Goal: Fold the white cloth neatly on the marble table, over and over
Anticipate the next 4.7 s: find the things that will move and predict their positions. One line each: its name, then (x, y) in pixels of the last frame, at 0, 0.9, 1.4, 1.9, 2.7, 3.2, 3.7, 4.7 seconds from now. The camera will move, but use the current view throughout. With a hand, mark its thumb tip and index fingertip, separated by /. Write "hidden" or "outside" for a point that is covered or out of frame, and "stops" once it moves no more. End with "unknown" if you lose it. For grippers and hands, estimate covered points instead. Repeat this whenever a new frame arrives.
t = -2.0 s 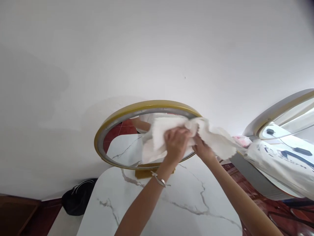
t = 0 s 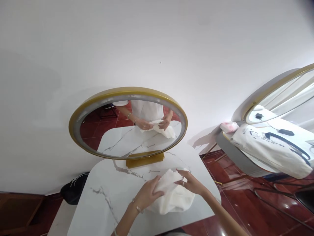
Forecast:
white cloth: (173, 192) (189, 191) (187, 193) (182, 191) (176, 185) (193, 181) (212, 199) (181, 183)
left hand: (163, 194)/(164, 183) (161, 190)/(164, 193) (161, 189)/(164, 192) (160, 187)/(163, 189) (159, 184)/(157, 187) (156, 175)/(157, 176) (159, 172)/(164, 175) (174, 162)/(166, 152)
right hand: (175, 183)/(172, 180) (209, 180)/(206, 173) (209, 179)/(206, 175) (204, 180)/(205, 181) (192, 165)/(192, 165) (236, 167)/(238, 165) (246, 173)/(251, 172) (177, 162)/(176, 154)

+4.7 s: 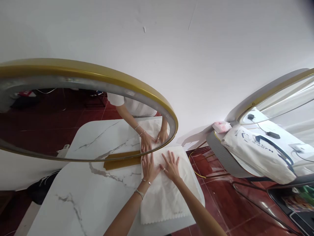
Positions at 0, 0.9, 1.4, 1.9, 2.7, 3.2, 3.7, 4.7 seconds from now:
white cloth: (166, 187) (168, 175) (171, 181) (170, 171) (174, 197) (150, 200) (121, 208) (98, 213)
left hand: (160, 164)/(153, 152) (161, 150)/(157, 146) (167, 169)/(167, 159) (168, 178)/(168, 166) (165, 190)/(164, 177) (140, 181)/(136, 169) (113, 195)/(113, 182) (96, 217)/(97, 198)
right hand: (163, 163)/(164, 154) (163, 150)/(165, 144) (177, 171)/(178, 160) (178, 164)/(178, 155) (177, 190)/(180, 178) (150, 179)/(153, 167) (122, 181)/(123, 168) (104, 185)/(106, 171)

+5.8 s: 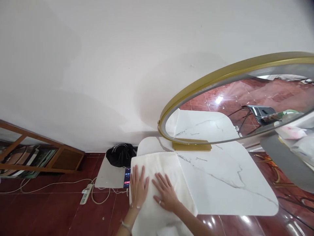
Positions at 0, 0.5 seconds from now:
white cloth: (159, 189) (168, 188)
left hand: (147, 178)/(144, 167) (161, 185)/(161, 172)
right hand: (156, 195)/(152, 181) (172, 187)/(174, 174)

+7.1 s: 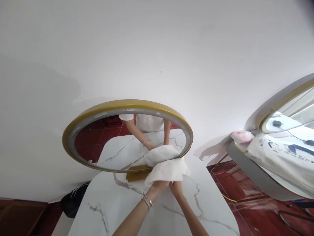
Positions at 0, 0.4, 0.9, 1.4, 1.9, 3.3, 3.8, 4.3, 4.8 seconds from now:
white cloth: (168, 171) (164, 176) (175, 196) (198, 203) (190, 196) (191, 205) (190, 186) (199, 213) (193, 210)
left hand: (169, 170)/(167, 165) (155, 172)/(154, 171) (155, 205)/(155, 202) (162, 183)/(162, 181) (175, 177)/(175, 170) (189, 229)/(186, 208) (183, 194)/(184, 182) outside/(193, 218) (168, 187)/(171, 175)
right hand: (168, 177)/(169, 173) (188, 167)/(179, 167) (203, 198)/(203, 195) unknown

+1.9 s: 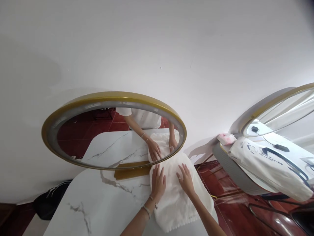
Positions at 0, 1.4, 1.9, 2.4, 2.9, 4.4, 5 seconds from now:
white cloth: (178, 193) (178, 201) (178, 183) (185, 209) (180, 206) (131, 215) (150, 210)
left hand: (165, 175)/(165, 168) (174, 224)/(173, 205) (171, 191)/(173, 180) outside/(179, 214) (157, 184)/(161, 173) (126, 189)/(127, 177) (160, 187)/(164, 176)
right hand: (177, 172)/(178, 165) (189, 194)/(190, 182) (184, 169)/(184, 162) (193, 214)/(196, 199) (187, 204)/(189, 190) outside/(107, 232) (152, 235)/(155, 210)

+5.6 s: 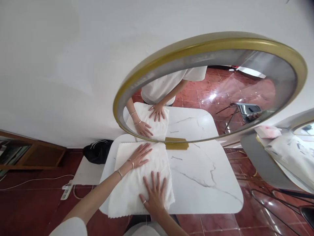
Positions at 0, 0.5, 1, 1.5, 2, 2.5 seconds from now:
white cloth: (141, 178) (132, 170) (131, 165) (128, 187) (132, 157) (130, 188)
left hand: (148, 160)/(152, 150) (128, 153)/(127, 144) (126, 153)/(131, 145) (124, 191)/(125, 178) (132, 152)/(133, 143) (116, 173)/(112, 167)
right hand: (142, 194)/(145, 178) (142, 150)/(145, 141) (136, 146)/(136, 141) (130, 194)/(129, 180) (135, 156)/(136, 148) (135, 199)/(133, 186)

